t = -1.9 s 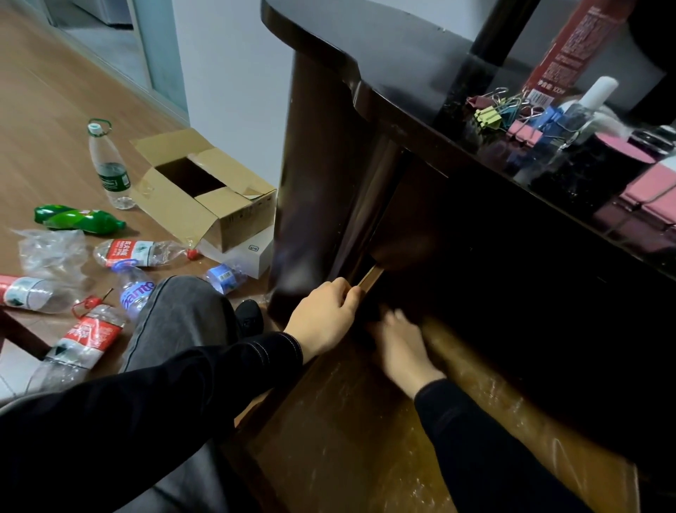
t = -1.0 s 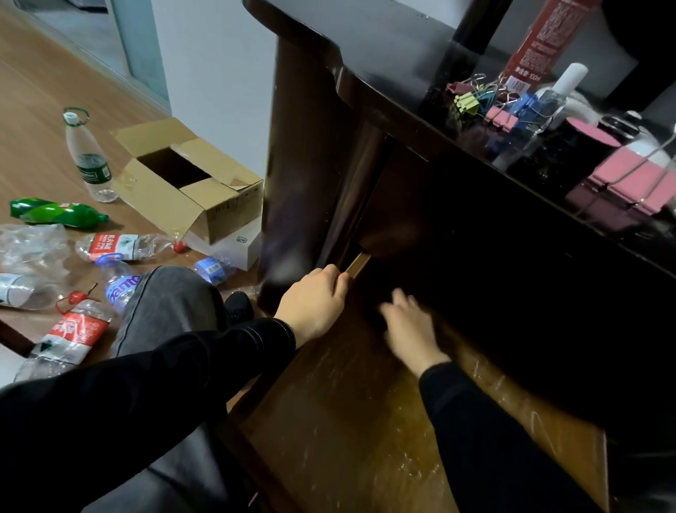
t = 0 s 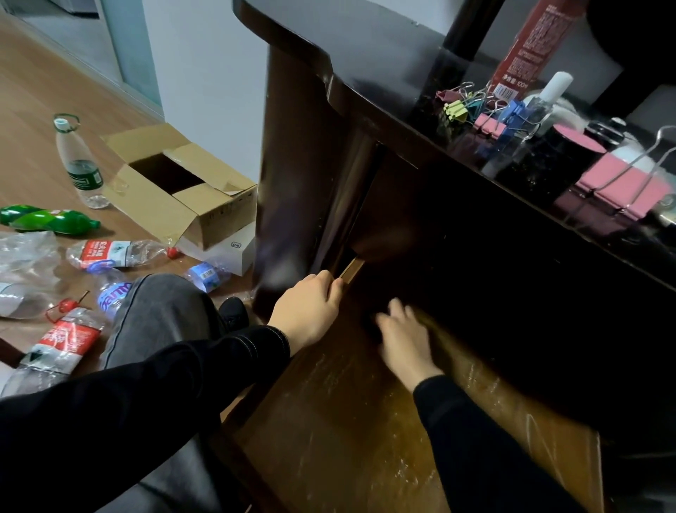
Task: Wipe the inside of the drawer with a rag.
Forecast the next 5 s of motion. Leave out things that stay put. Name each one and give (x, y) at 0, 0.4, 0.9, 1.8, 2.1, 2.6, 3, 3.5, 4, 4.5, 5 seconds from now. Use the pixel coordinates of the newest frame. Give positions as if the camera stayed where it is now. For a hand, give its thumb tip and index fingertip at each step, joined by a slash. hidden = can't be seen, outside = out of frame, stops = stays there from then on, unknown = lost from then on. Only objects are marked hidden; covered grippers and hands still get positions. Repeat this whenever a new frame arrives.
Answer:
dark purple rag: (377, 328) (372, 330) (357, 342) (350, 332) (347, 337) (344, 339) (357, 343) (378, 342) (387, 335) (386, 349) (385, 356)
right hand: (383, 337)/(375, 311) (377, 336)/(370, 312) (365, 351)/(351, 317) (354, 330)/(349, 306) (349, 345)/(337, 317) (348, 339)/(339, 326) (365, 347)/(356, 326) (379, 352)/(380, 323) (386, 347)/(391, 317) (388, 362)/(387, 329) (386, 366)/(383, 334)

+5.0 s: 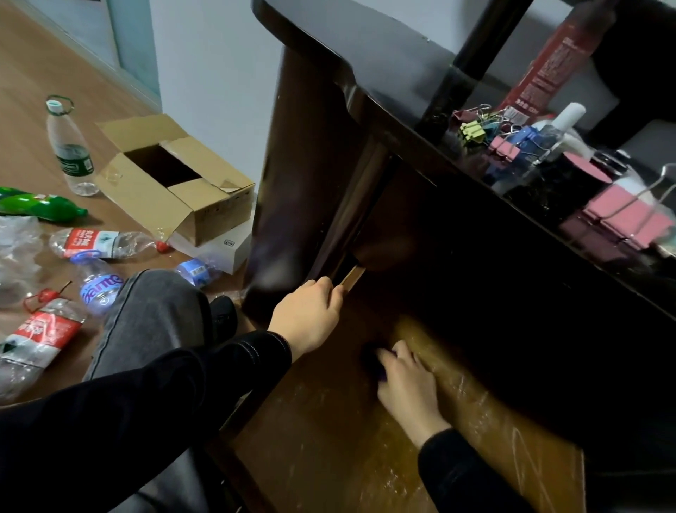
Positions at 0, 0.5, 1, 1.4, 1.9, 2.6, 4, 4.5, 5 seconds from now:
dark purple rag: (378, 365) (377, 366) (370, 369) (360, 380) (367, 370) (346, 372) (281, 420) (295, 401) (302, 391)
right hand: (379, 375)/(377, 343) (377, 378)/(376, 346) (376, 385)/(367, 356) (373, 392)/(352, 362) (371, 374)/(354, 349) (363, 380)/(335, 347) (287, 421)/(271, 405) (303, 397)/(279, 375) (304, 387)/(292, 364)

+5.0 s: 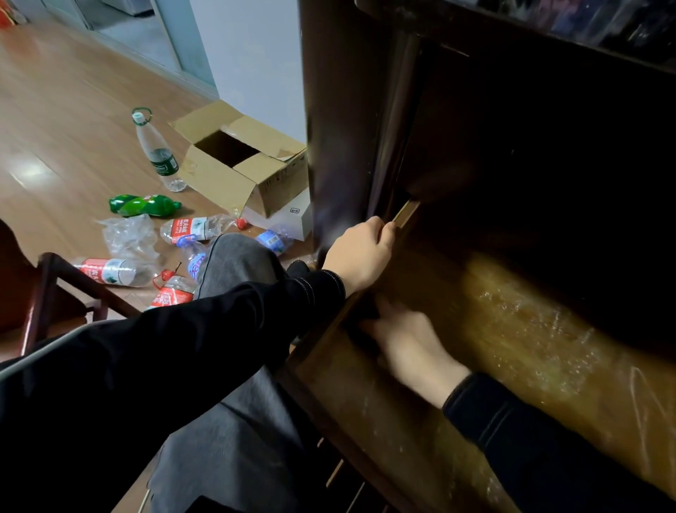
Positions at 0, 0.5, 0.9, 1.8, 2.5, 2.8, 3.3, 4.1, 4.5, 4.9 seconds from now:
dark purple rag: (367, 331) (331, 384) (347, 365) (378, 347) (384, 364) (350, 406) (337, 395) (413, 363) (406, 369) (415, 377)
right hand: (368, 327)/(354, 307) (339, 386)/(316, 373) (351, 361)/(329, 346) (394, 356)/(362, 333) (408, 367)/(373, 357) (371, 398)/(350, 405) (357, 399)/(340, 401) (437, 366)/(401, 343) (432, 380)/(397, 358) (432, 394)/(405, 362)

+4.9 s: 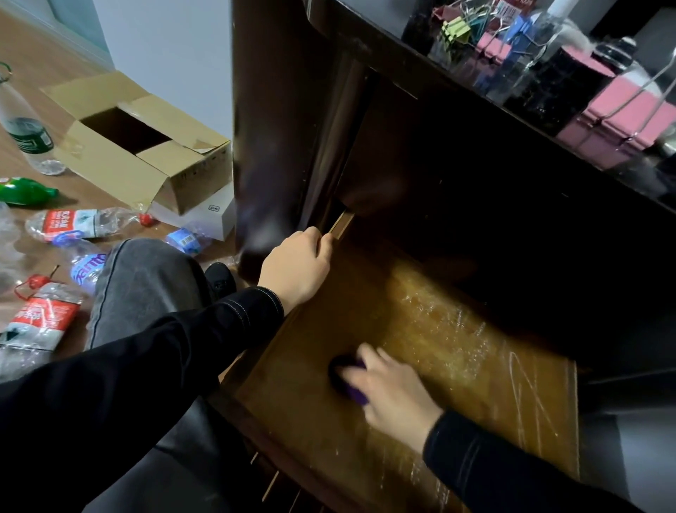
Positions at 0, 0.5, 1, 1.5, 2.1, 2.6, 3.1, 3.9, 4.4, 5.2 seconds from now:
dark purple rag: (349, 381) (336, 441) (350, 426) (305, 437) (349, 462) (403, 318) (386, 340) (392, 316) (400, 290) (409, 297)
left hand: (330, 230)/(318, 251) (330, 229)/(319, 250) (329, 229)/(317, 248) (328, 230)/(314, 249) (327, 230)/(317, 246) (353, 273)/(356, 269) (399, 338)/(390, 320) (393, 316)/(401, 301) (403, 284)/(412, 271) (408, 296)/(418, 283)
right hand: (364, 395)/(339, 368) (368, 439)/(326, 441) (371, 419)/(337, 424) (325, 427)/(316, 435) (374, 457)/(365, 465) (388, 309)/(392, 304) (429, 376)/(429, 331) (524, 391)/(512, 387) (526, 392)/(516, 392) (530, 390)/(519, 393)

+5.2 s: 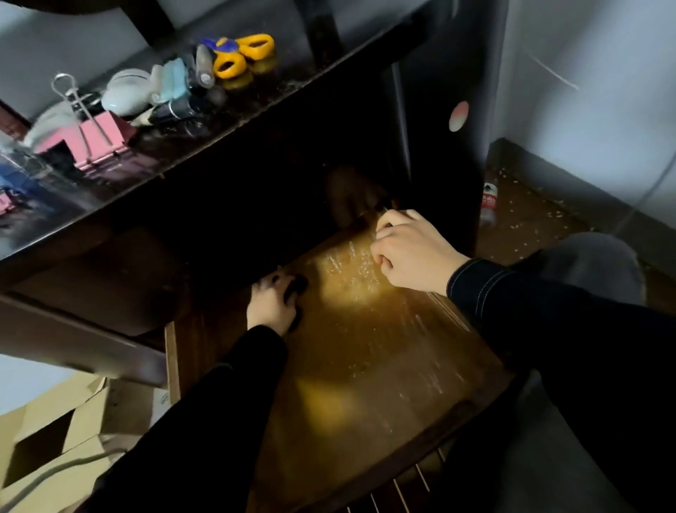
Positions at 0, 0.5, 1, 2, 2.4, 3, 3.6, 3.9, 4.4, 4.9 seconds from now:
dark purple rag: (294, 294) (294, 284) (299, 299) (320, 319) (315, 305) (314, 327) (311, 347) (341, 400) (349, 409) (326, 338)
left hand: (290, 295)/(288, 279) (290, 282)/(285, 268) (293, 294)/(295, 277) (313, 323)/(321, 301) (309, 305)/(313, 287) (309, 322)/(314, 302) (304, 349)/(308, 325) (335, 394)/(346, 370) (342, 403)/(358, 379) (321, 340)/(320, 316)

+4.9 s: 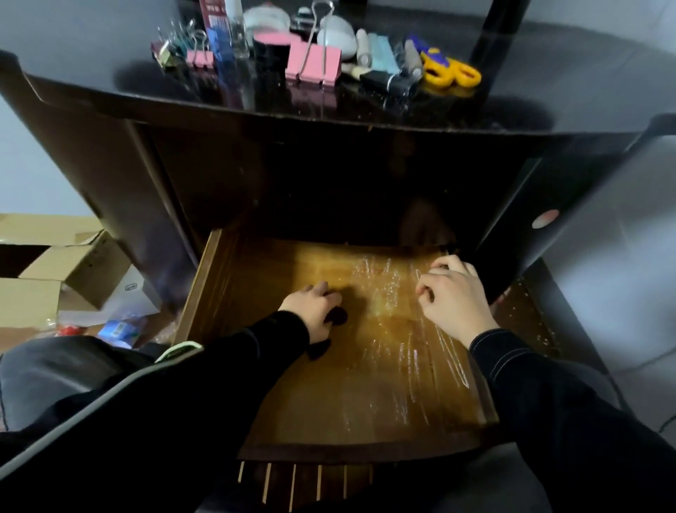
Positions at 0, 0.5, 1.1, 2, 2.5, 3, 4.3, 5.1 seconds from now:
dark purple rag: (330, 323) (324, 339) (333, 348) (336, 338) (334, 346) (347, 320) (304, 360) (356, 340)
left hand: (326, 321)/(335, 302) (323, 334)/(334, 315) (336, 342)/(346, 328) (340, 333)/(347, 318) (335, 341)/(345, 326) (346, 312)/(353, 298) (285, 358)/(309, 340) (343, 342)/(361, 316)

